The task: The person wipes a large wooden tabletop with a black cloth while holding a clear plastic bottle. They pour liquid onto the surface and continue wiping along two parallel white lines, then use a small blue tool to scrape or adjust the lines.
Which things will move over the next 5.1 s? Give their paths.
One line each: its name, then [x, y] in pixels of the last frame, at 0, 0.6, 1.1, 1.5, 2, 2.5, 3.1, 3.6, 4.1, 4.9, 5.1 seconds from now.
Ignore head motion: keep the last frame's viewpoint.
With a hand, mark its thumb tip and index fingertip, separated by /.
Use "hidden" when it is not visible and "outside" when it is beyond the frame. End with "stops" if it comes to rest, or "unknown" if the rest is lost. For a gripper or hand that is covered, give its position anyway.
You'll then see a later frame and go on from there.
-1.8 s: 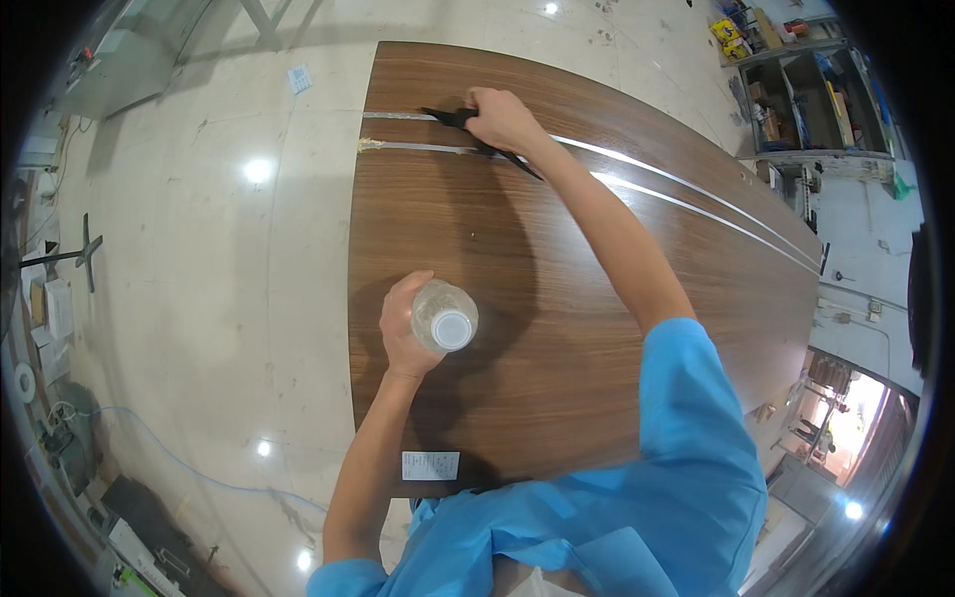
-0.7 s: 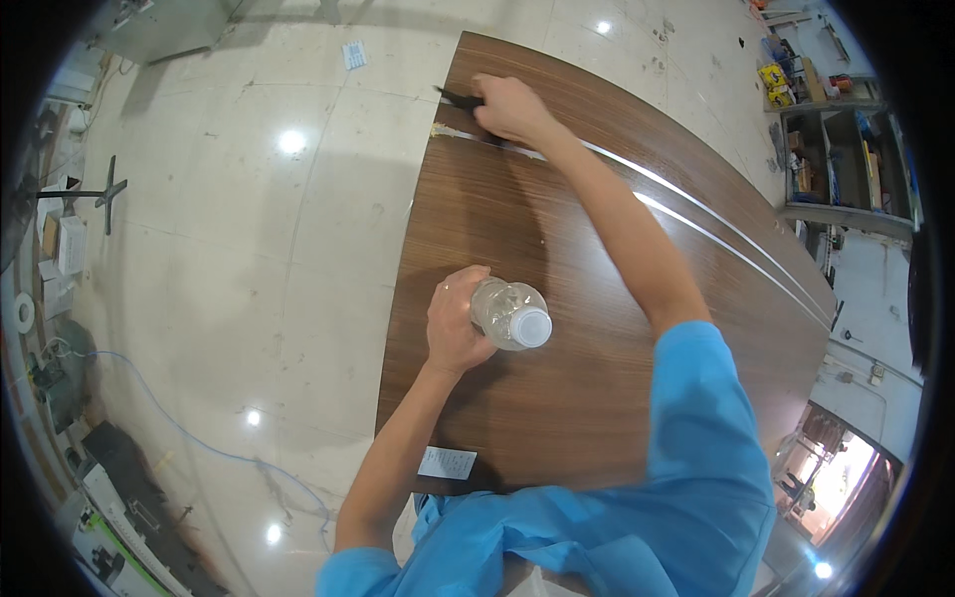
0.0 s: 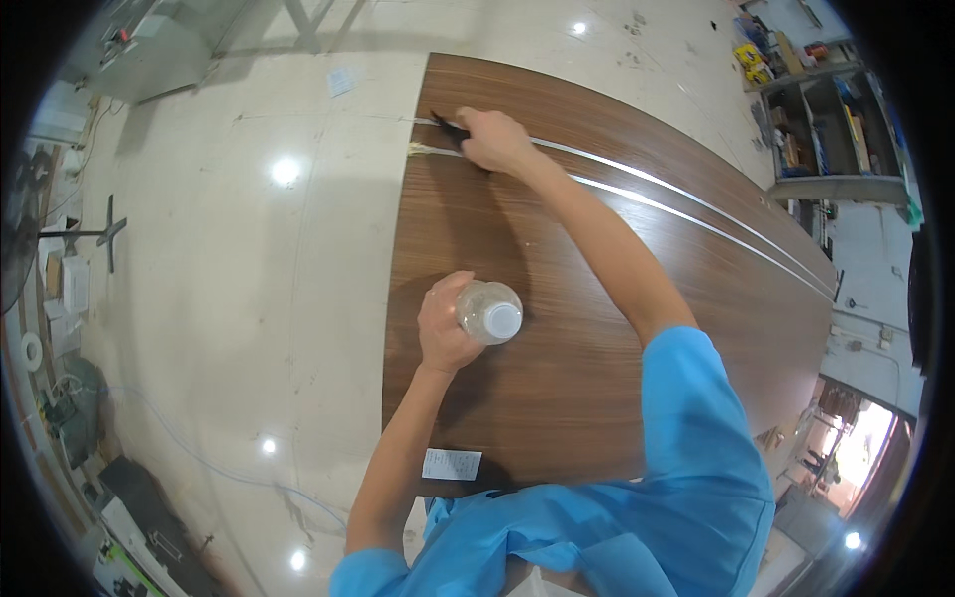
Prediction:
clear plastic bottle: [486, 310] [461, 313] [458, 312] [474, 313] [489, 310] [497, 308] [504, 307] [495, 290] [513, 310] [544, 334] [544, 333]
black cloth: [455, 134] [467, 133] [552, 155] [567, 160] [468, 137] [451, 129] [478, 127] [541, 154] [584, 299] [579, 309] [572, 307]
left hand: [496, 315]/[475, 279] [490, 320]/[458, 278] [487, 318]/[458, 279] [492, 317]/[464, 279] [501, 316]/[475, 278] [501, 317]/[474, 275] [504, 318]/[474, 275] [498, 309]/[473, 270] [504, 349]/[499, 298] [519, 370]/[518, 328] [515, 367]/[515, 327]
right hand: [472, 139]/[466, 127] [475, 131]/[474, 114] [551, 147]/[549, 136] [545, 149]/[554, 142] [454, 125]/[463, 118] [431, 125]/[441, 113] [450, 122]/[457, 112] [527, 138]/[530, 128] [602, 272]/[591, 269] [602, 286]/[594, 283] [598, 283]/[585, 276]

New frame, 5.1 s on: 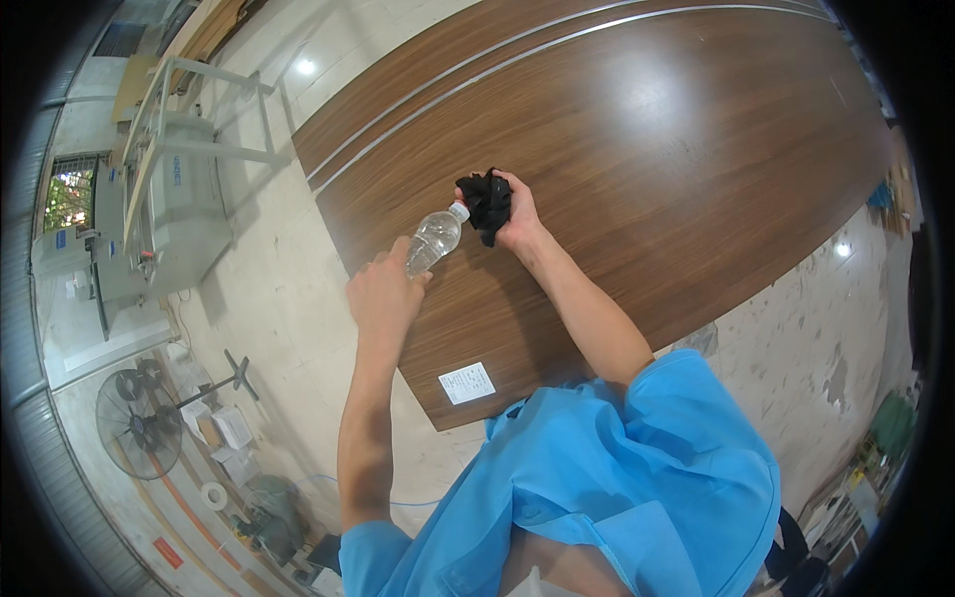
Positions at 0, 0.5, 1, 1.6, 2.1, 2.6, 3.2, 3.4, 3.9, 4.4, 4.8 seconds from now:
clear plastic bottle: [433, 240] [425, 238] [370, 297] [368, 289] [387, 282] [394, 282] [404, 275] [415, 271] [416, 267] [414, 260] [413, 258]
black cloth: [486, 203] [467, 209] [388, 218] [549, 59] [508, 51] [356, 140] [333, 136] [377, 130] [354, 157] [354, 156] [360, 146]
left hand: [424, 278]/[403, 251] [421, 275]/[396, 244] [399, 302]/[360, 290] [392, 286]/[359, 282] [411, 271]/[387, 258] [419, 269]/[390, 256] [422, 265]/[390, 254] [431, 264]/[396, 254] [425, 262]/[395, 253] [424, 259]/[392, 250] [419, 259]/[388, 250]
right hand: [494, 170]/[474, 174] [465, 170]/[456, 178] [388, 231]/[383, 208] [544, 87]/[546, 64] [474, 82]/[487, 57] [359, 170]/[355, 140] [340, 161]/[336, 151] [361, 134]/[360, 124] [335, 164]/[339, 150] stops

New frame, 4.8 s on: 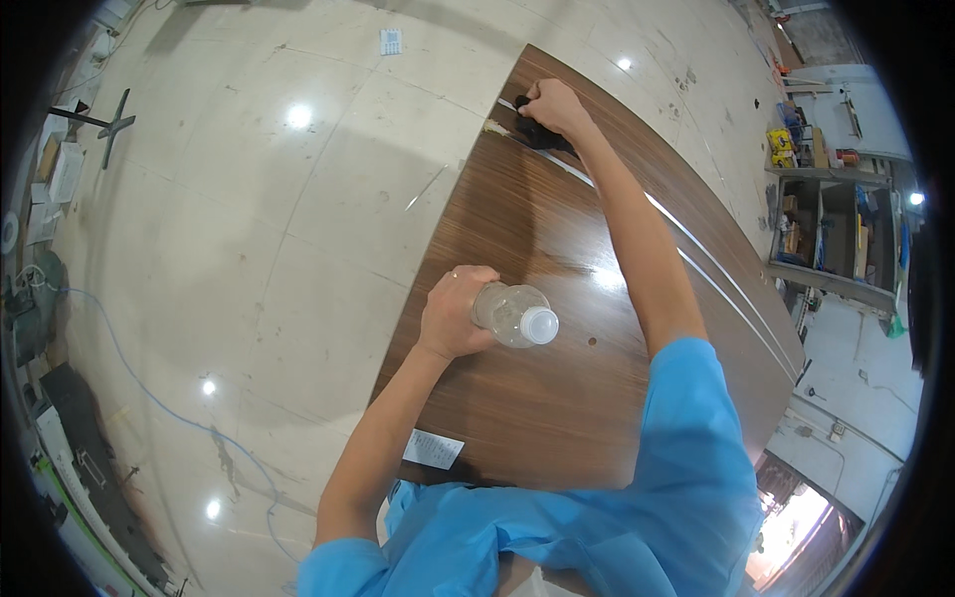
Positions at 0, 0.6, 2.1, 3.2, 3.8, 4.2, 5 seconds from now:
clear plastic bottle: [510, 313] [513, 314] [469, 308] [459, 298] [451, 288] [439, 267] [549, 302]
black cloth: [537, 130] [535, 127] [537, 152] [613, 190] [521, 176] [672, 266] [663, 330]
left hand: [508, 315]/[497, 278] [510, 322]/[498, 281] [497, 320]/[478, 273] [493, 315]/[475, 272] [491, 310]/[469, 267] [472, 287]/[457, 253] [564, 317]/[558, 291]
right hand: [509, 110]/[522, 101] [512, 104]/[523, 101] [548, 130]/[551, 129] [620, 170]/[627, 166] [502, 200]/[528, 173] [647, 268]/[662, 270] [651, 342]/[665, 330]

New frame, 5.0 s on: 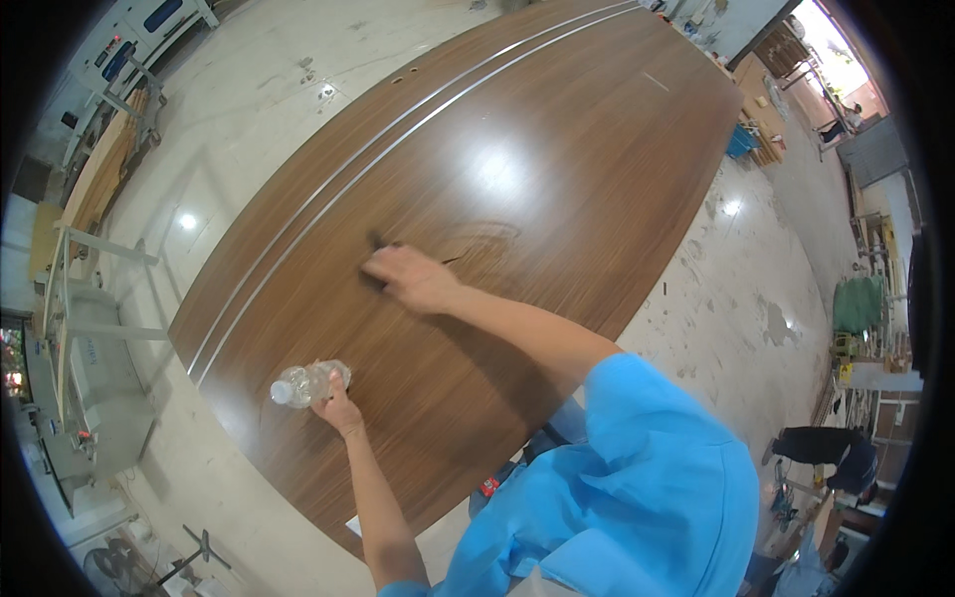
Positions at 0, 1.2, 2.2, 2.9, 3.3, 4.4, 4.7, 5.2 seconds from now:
clear plastic bottle: [310, 384] [417, 284] [427, 274] [437, 192] [445, 178] [445, 167] [426, 219] [420, 261]
black cloth: [382, 261] [470, 117] [481, 116] [466, 133] [486, 116] [474, 135] [475, 133] [483, 126]
left hand: [328, 374]/[312, 367] [447, 269]/[411, 263] [456, 264]/[420, 258] [458, 205]/[430, 198] [463, 191]/[430, 196] [453, 187]/[426, 175] [449, 219]/[412, 210] [449, 244]/[412, 237]
right hand: [391, 280]/[385, 257] [475, 132]/[467, 115] [486, 115]/[483, 104] [467, 139]/[467, 130] [482, 113]/[483, 109] [473, 139]/[473, 129] [472, 135]/[472, 128] [476, 127]/[478, 120]

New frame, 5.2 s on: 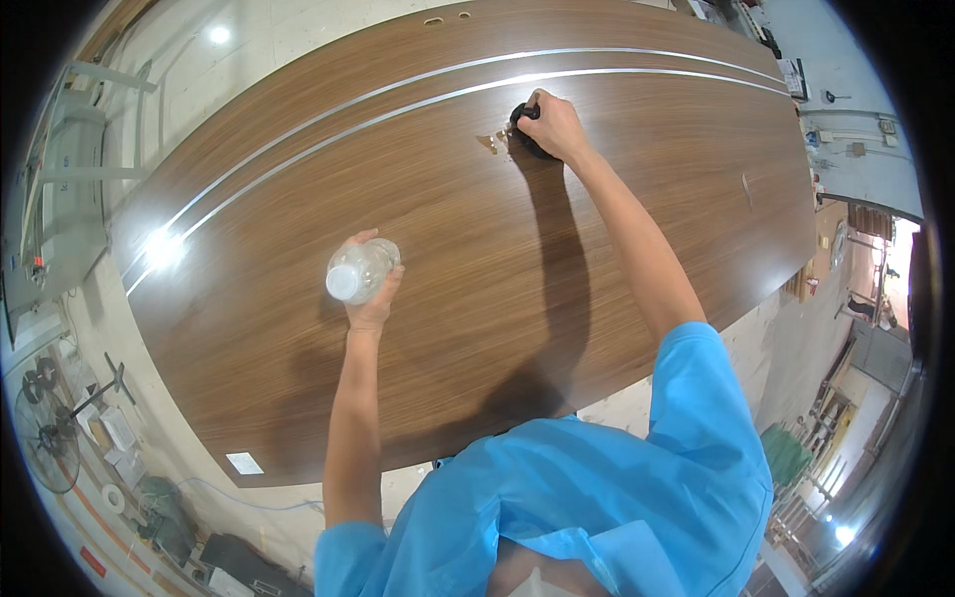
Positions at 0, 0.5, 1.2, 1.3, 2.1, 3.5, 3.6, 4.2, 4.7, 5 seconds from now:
clear plastic bottle: [363, 270] [364, 266] [369, 261] [370, 260] [353, 268] [307, 244] [332, 238] [576, 166] [635, 153] [633, 157]
black cloth: [525, 127] [516, 137] [528, 125] [525, 124] [632, 83] [638, 195] [679, 229] stops
small blue-gray scraper blade: [746, 190] [746, 190] [746, 190] [746, 190] [746, 190] [746, 190] [746, 190] [730, 182] [737, 179] [692, 121]
left hand: [402, 265]/[368, 235] [405, 263]/[372, 234] [408, 260]/[373, 232] [409, 259]/[373, 232] [396, 261]/[363, 235] [350, 232]/[330, 235] [371, 226]/[349, 227] [601, 181]/[580, 148] [656, 172]/[635, 138] [653, 178]/[640, 144]
right hand: [516, 123]/[526, 113] [515, 131]/[521, 121] [514, 137]/[520, 130] [513, 138]/[519, 131] [613, 74]/[621, 71] [633, 206]/[633, 182] [676, 199]/[665, 187] [728, 199]/[728, 194] [739, 190]/[737, 189] [691, 134]/[687, 124]

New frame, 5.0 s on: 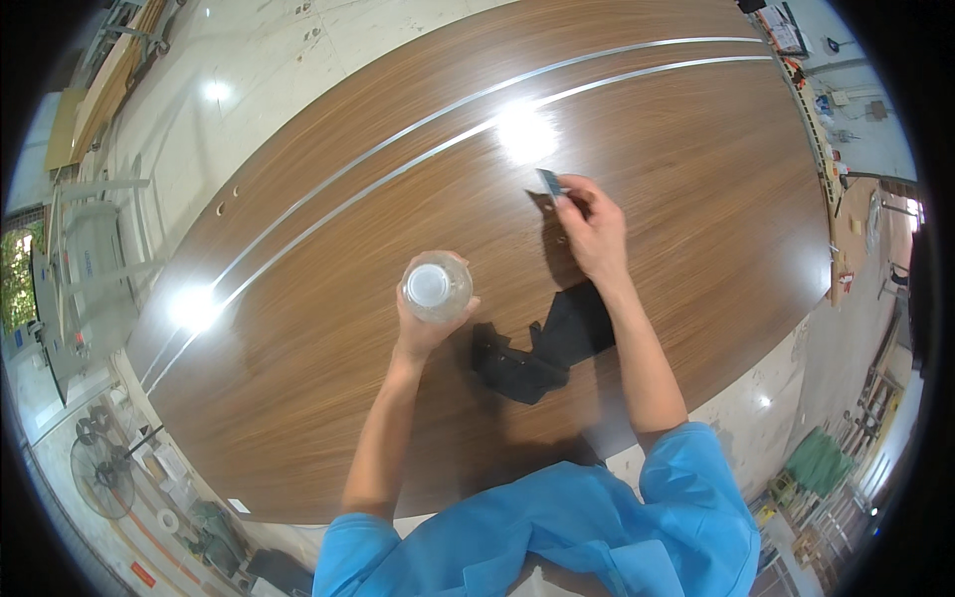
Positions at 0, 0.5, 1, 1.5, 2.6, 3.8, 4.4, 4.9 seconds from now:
clear plastic bottle: [436, 287] [304, 245] [263, 263] [254, 268] [313, 195] [386, 259] [386, 259] [327, 262]
black cloth: [545, 346] [545, 346] [545, 346] [545, 346] [545, 346] [545, 346] [562, 203] [515, 166]
small blue-gray scraper blade: [552, 184] [461, 163] [466, 155] [455, 161] [524, 163] [611, 249] stops
left hand: [475, 301]/[450, 261] [348, 235]/[318, 202] [293, 249]/[276, 230] [285, 254]/[270, 230] [338, 212]/[330, 185] [398, 291]/[362, 275] [388, 291]/[360, 270] [346, 285]/[327, 246]
right hand: [559, 201]/[557, 184] [481, 174]/[477, 162] [490, 166]/[485, 151] [475, 170]/[474, 159] [536, 168]/[541, 152] [516, 346]/[573, 309] [532, 220]/[559, 191] [490, 192]/[504, 166]

